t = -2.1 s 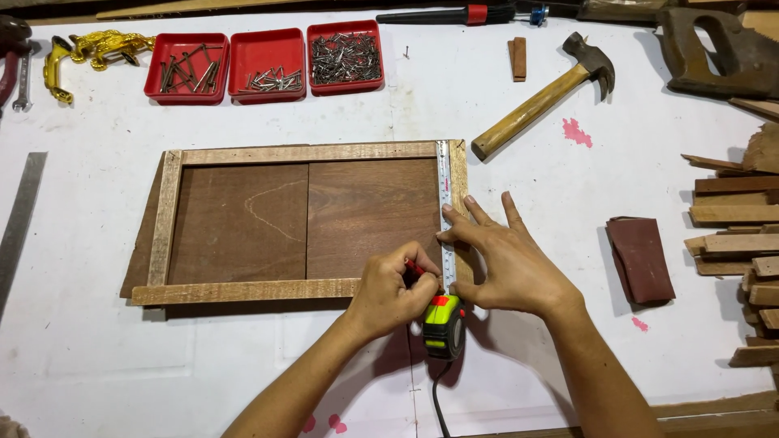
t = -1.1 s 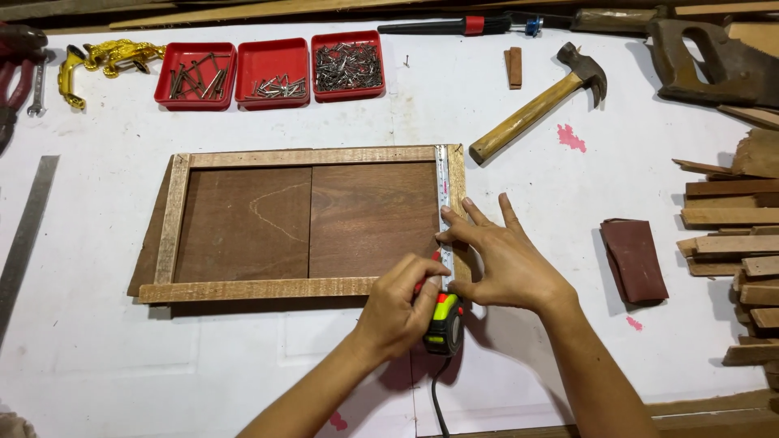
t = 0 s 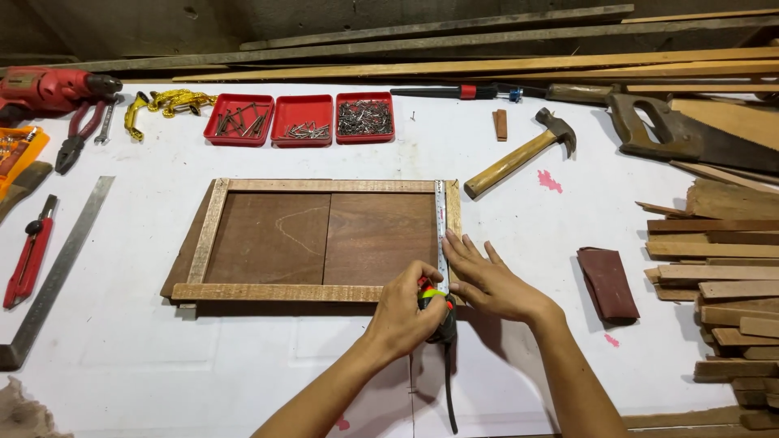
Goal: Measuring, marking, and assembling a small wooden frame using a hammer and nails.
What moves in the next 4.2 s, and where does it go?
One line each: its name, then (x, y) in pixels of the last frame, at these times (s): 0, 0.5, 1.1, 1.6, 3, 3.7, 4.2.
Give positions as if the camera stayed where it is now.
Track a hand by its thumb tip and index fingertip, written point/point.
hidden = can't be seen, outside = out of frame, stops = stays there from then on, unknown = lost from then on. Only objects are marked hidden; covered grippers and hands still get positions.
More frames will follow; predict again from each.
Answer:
black and neon tape measure: (438, 313) (436, 261) (439, 206) (437, 198) (479, 126) (483, 133) (483, 133)
red pencil: (424, 282) (416, 241) (420, 194) hidden (451, 106) (407, 142) (394, 153)
left hand: (437, 296)/(434, 280) (436, 248)/(428, 234) (443, 199)/(429, 190) (425, 175)/(415, 175) (450, 126)/(459, 115) (400, 155)/(398, 148) (360, 114)/(366, 104)
right hand: (451, 287)/(444, 243) (456, 289)/(454, 234) (454, 296)/(458, 231) (442, 233)/(450, 189) (488, 138)/(491, 114) (417, 161)/(406, 147) (397, 128)/(381, 114)

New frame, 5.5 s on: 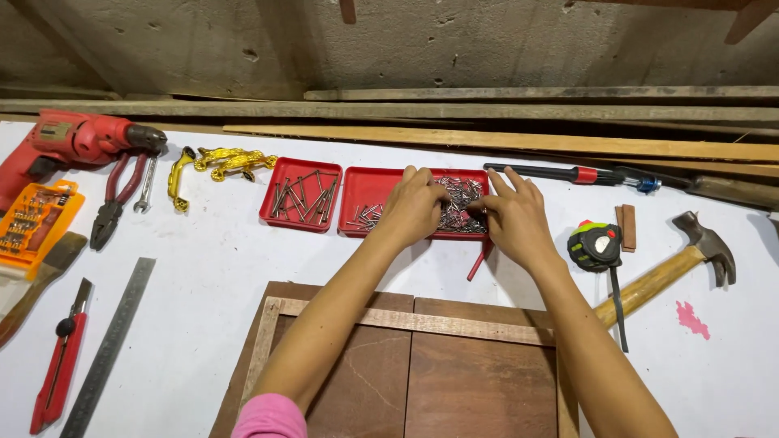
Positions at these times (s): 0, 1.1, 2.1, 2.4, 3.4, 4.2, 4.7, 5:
rectangular wooden frame: (408, 389) (408, 389) (408, 389) (408, 389) (408, 389) (380, 386) stops
small metal nail: hidden hidden hidden (476, 218) outside hidden hidden hidden
left hand: (434, 205)/(445, 199) (452, 212)/(453, 210) (452, 207)/(446, 209) (474, 228)/(463, 220) outside outside outside outside
right hand: (494, 214)/(472, 206) (466, 218)/(469, 208) (468, 210)/(469, 205) (480, 223)/(483, 217) outside outside outside outside

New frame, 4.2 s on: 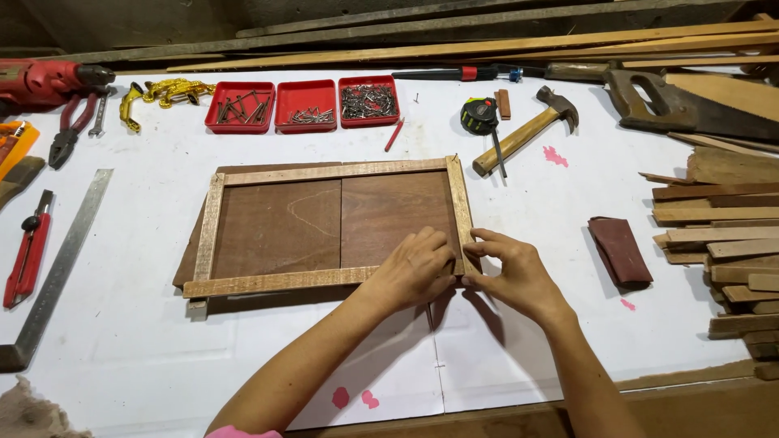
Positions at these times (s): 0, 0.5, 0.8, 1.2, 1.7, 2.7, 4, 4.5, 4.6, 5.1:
claw hammer with wooden handle: (532, 129) (532, 129) (532, 129) (532, 129) (532, 129) (532, 129) (536, 126) (553, 120) (558, 113) (488, 159)
small metal nail: hidden hidden hidden hidden hidden (467, 234) (553, 146) (542, 156) (539, 158) (524, 172)
left hand: (455, 281)/(450, 260) (444, 264)/(436, 260) (443, 265)/(437, 259) (444, 263)/(442, 256) (443, 266)/(442, 255) (456, 235)/(461, 225) (539, 148)/(540, 121) (555, 137)/(542, 122) (558, 126)/(545, 113) (500, 170)/(488, 157)
right hand: (466, 282)/(465, 249) (470, 272)/(464, 243) (473, 269)/(463, 244) (474, 269)/(464, 244) (475, 269)/(466, 246) (472, 244)/(471, 232) (556, 147)/(553, 147) (572, 140)/(568, 142) (575, 138)/(572, 138) (531, 171)/(526, 162)

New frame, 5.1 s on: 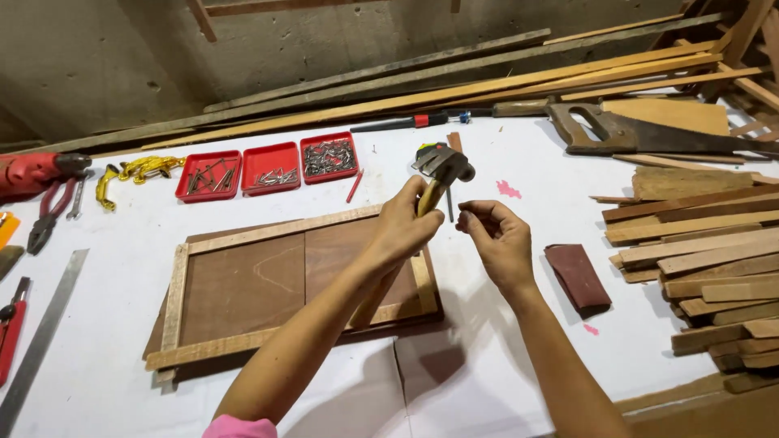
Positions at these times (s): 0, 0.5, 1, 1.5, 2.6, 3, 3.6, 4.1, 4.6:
claw hammer with wooden handle: (425, 207) (387, 285) (383, 296) (381, 299) (390, 310) (394, 309) stops
small metal nail: (460, 215) (438, 286) (427, 287) (425, 292) hidden hidden hidden hidden hidden
left hand: (436, 216)/(426, 204) (400, 297)/(396, 288) (397, 307)/(392, 298) (395, 311)/(395, 290) (399, 317)/(391, 308) (402, 315)/(392, 306) (400, 312)/(392, 305) (398, 316)/(390, 298) (399, 309)/(389, 305)
right hand: (465, 214)/(461, 205) (440, 293)/(440, 286) (433, 297)/(431, 286) (431, 300)/(429, 292) stops

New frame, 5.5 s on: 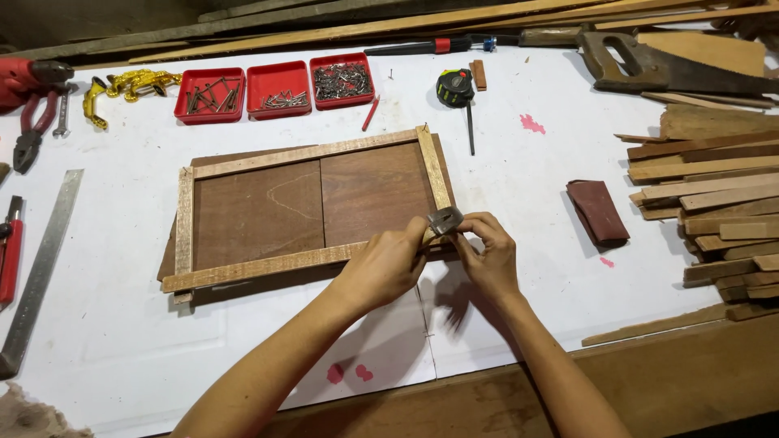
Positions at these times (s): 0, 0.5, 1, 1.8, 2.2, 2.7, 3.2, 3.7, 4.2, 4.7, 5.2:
claw hammer with wooden handle: (427, 238) (419, 230) (422, 233) (418, 210) (421, 225) (429, 229) (428, 230) (421, 224) (403, 218) (423, 230) (428, 230)
left hand: (420, 249)/(417, 241) (420, 242)/(418, 225) (422, 247)/(422, 227) (424, 224)/(423, 215) (421, 242)/(420, 231) (429, 241)/(429, 222) (425, 242)/(423, 226) (428, 236)/(422, 219) (398, 237)/(397, 226) (434, 234)/(423, 227) (434, 234)/(418, 234)

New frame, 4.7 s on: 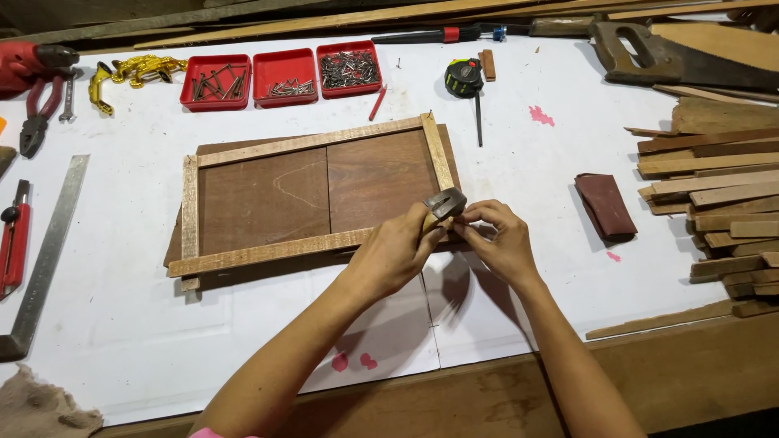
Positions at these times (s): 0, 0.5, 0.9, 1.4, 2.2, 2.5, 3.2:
claw hammer with wooden handle: (428, 224) (433, 224) (434, 224) (432, 220) (491, 165) (524, 122) (531, 75)
left hand: (440, 227)/(428, 221) (439, 227)/(423, 228) (441, 230)/(425, 232) (441, 225)/(428, 220) (501, 164)/(494, 150) (534, 120)/(525, 107) (533, 79)/(528, 73)
right hand: (461, 228)/(461, 221) (462, 229)/(459, 220) (459, 228)/(460, 222) (458, 229)/(459, 222) (511, 166)/(507, 146) (538, 123)/(536, 109) (537, 76)/(529, 68)

